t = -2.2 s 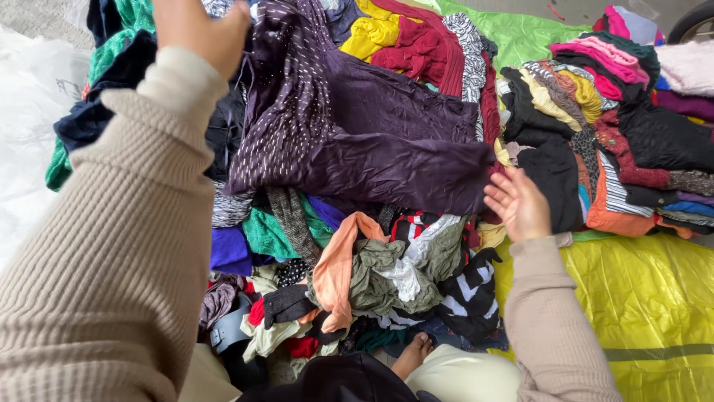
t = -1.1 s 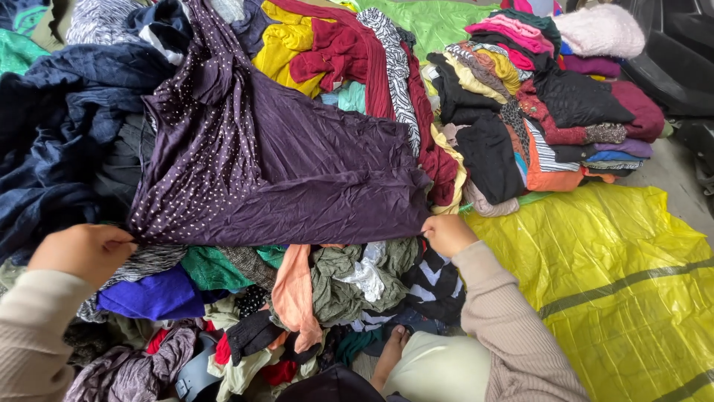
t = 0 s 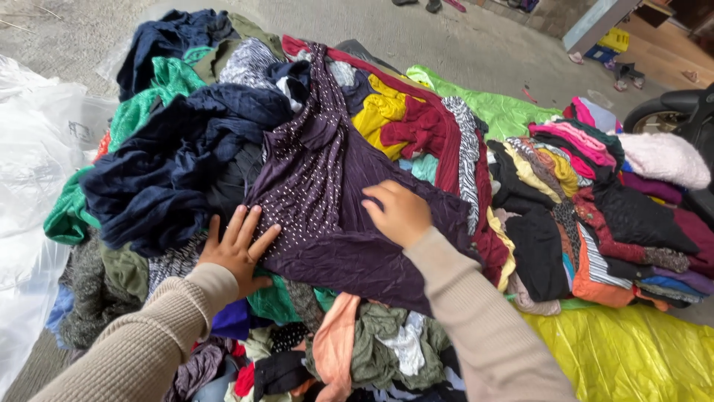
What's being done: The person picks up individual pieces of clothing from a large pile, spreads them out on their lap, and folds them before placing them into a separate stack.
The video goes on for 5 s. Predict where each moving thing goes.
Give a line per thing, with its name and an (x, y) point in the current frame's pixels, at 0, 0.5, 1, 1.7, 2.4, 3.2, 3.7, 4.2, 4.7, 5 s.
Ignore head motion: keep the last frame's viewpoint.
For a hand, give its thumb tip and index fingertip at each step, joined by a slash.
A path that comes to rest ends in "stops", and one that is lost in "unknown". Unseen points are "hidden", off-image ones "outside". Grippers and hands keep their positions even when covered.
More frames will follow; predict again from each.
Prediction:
dark purple top with white dots: (351, 210) (341, 225) (358, 223) (362, 215) (362, 206) (356, 217) stops
left hand: (269, 286)/(277, 226) (279, 299)/(286, 230) (300, 272)/(291, 233) (305, 237)/(307, 231) (357, 259)/(369, 245) (346, 284)/(352, 222) (338, 283)/(360, 258) (327, 282)/(337, 259) (308, 262)/(305, 252) (307, 276)/(299, 259)
right hand: (366, 204)/(364, 192) (349, 129)/(344, 121) (467, 273)/(475, 270) (445, 273)/(437, 268) (424, 283)/(428, 275) (441, 282)/(449, 275) (405, 313)/(406, 279) (435, 318)/(437, 286) (458, 314)/(456, 303) (451, 316)/(445, 306)

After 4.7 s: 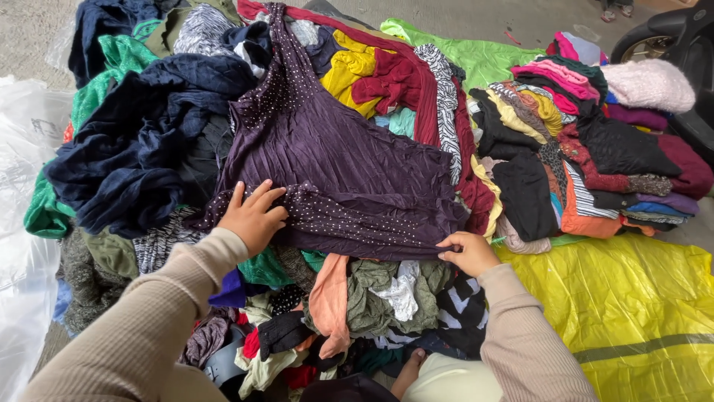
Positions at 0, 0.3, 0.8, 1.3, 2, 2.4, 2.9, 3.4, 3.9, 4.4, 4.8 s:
dark purple top with white dots: (332, 176) (328, 176) (330, 175) (337, 179) (334, 182) (335, 191) (329, 195) (323, 213) (359, 212) (352, 204) (371, 199)
left hand: (286, 223)/(281, 214) (286, 236)/(276, 222) (285, 208)/(270, 181) (277, 205)/(262, 204) (268, 201)/(243, 204) (314, 246)/(325, 213) (314, 260)/(322, 215) (340, 225)/(328, 190) (313, 85)/(307, 92) outside (189, 57)/(160, 9)
right hand: (440, 257)/(438, 247) (434, 260)/(428, 252) (447, 233)/(452, 214) (464, 226)/(475, 224) (460, 245)/(471, 244) (426, 250)/(439, 222) (444, 188)/(453, 162) (461, 179)/(461, 170) (471, 184)/(470, 175) (475, 188)/(474, 175) (492, 176)/(492, 171)

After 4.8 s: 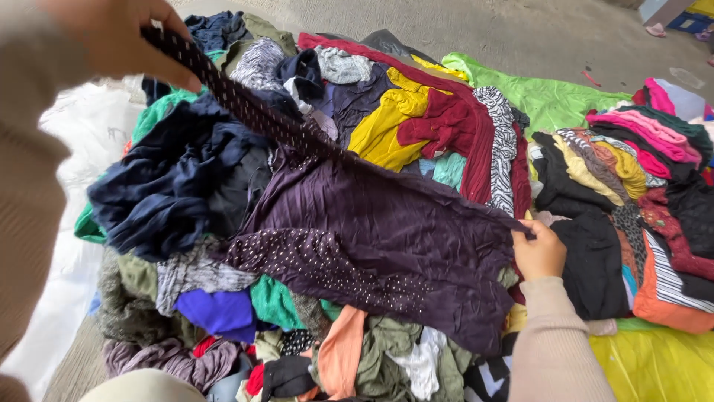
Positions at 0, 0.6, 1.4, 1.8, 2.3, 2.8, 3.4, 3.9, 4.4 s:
dark purple top with white dots: (368, 240) (379, 217) (385, 210) (380, 214) (374, 221) (374, 223) (376, 229) (378, 232) (378, 237)
left hand: (197, 91)/(181, 46) (226, 215)/(240, 205) (362, 235)/(352, 177) (333, 216)/(334, 194) (327, 195)/(320, 197) (346, 227)/(342, 218) (344, 245)/(346, 196) (342, 253)/(345, 196) (344, 257)/(347, 189)
right hand: (516, 231)/(517, 225) (511, 252)/(513, 239) (395, 229)/(400, 225) (456, 250)/(481, 232) (479, 251)/(473, 236) (443, 253)/(455, 237) (433, 266)/(439, 259) (430, 265)/(446, 255) (472, 256)/(469, 250)

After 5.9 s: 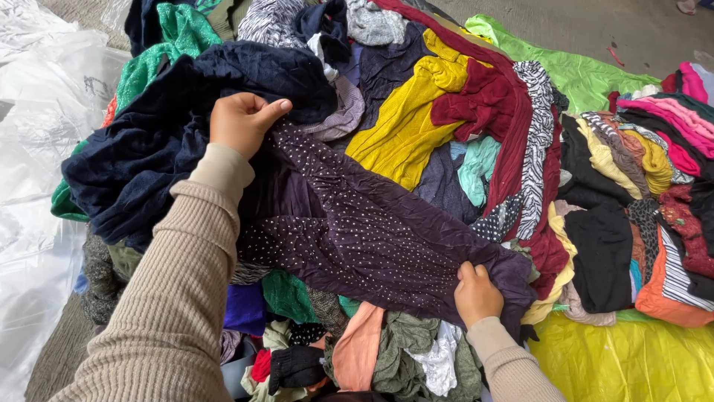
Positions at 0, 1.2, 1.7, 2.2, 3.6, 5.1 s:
dark purple top with white dots: (374, 234) (384, 236) (374, 231) (367, 228) (367, 222) (358, 224)
left hand: (286, 105)/(270, 116) (371, 235)/(364, 170) (375, 243)/(377, 185) (365, 267)/(386, 213) (382, 235)/(386, 194) (412, 228)/(409, 225)
right hand: (466, 276)/(464, 280) (469, 278)/(467, 281) (482, 278)/(479, 271) (445, 306)/(476, 260) (488, 290)/(492, 299) (428, 319)/(443, 271)

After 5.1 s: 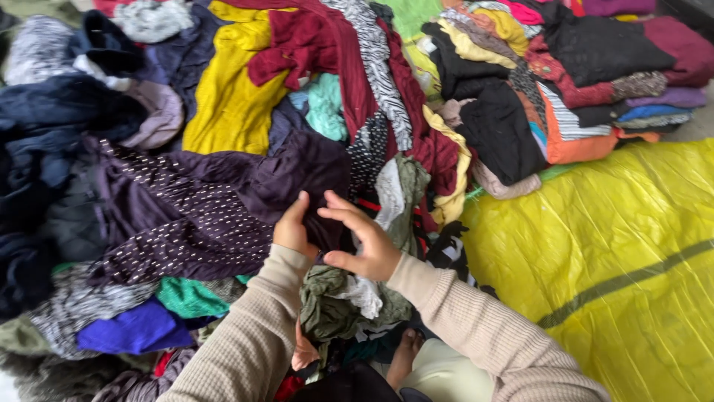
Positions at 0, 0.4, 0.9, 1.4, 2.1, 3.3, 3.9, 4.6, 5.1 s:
dark purple top with white dots: (240, 207) (207, 210) (232, 204) (245, 204) (240, 220) (236, 225) (193, 248) (240, 264) (260, 265)
left hand: (305, 189)/(311, 188) (148, 221)/(177, 199) (153, 175)/(116, 171) (157, 159)/(141, 162) (176, 153)/(159, 157) (214, 222)/(178, 189) (175, 263)/(210, 260) (155, 257)/(214, 237) (106, 244)/(161, 237)
right hand: (323, 257)/(319, 211) (325, 238)/(323, 210) (276, 174)/(300, 168) (321, 159)/(321, 162) (303, 157)/(309, 158) (275, 206)/(307, 175) (248, 268)/(231, 247) (344, 299)/(323, 316) (340, 311)/(324, 318)

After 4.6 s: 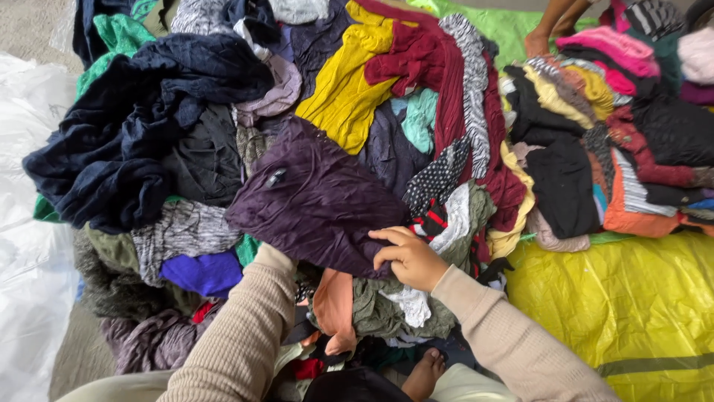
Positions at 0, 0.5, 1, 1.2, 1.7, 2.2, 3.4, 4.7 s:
dark purple top with white dots: (318, 203) (326, 213) (326, 215) (327, 212) (335, 207) (335, 203) (328, 200) (339, 215)
left hand: (254, 176)/(298, 177) (220, 153)/(253, 165) (275, 246)/(254, 226) (273, 222)/(260, 230) (302, 187)/(288, 187) (297, 140)/(294, 142) (286, 123)/(278, 102) (324, 151)/(313, 122)
right hand: (397, 259)/(377, 268) (385, 272)/(369, 274) (357, 248)/(346, 232) (316, 241)/(320, 200) (305, 216)/(323, 167) (304, 212)/(325, 165) (305, 213)/(329, 166) (382, 226)/(414, 199)

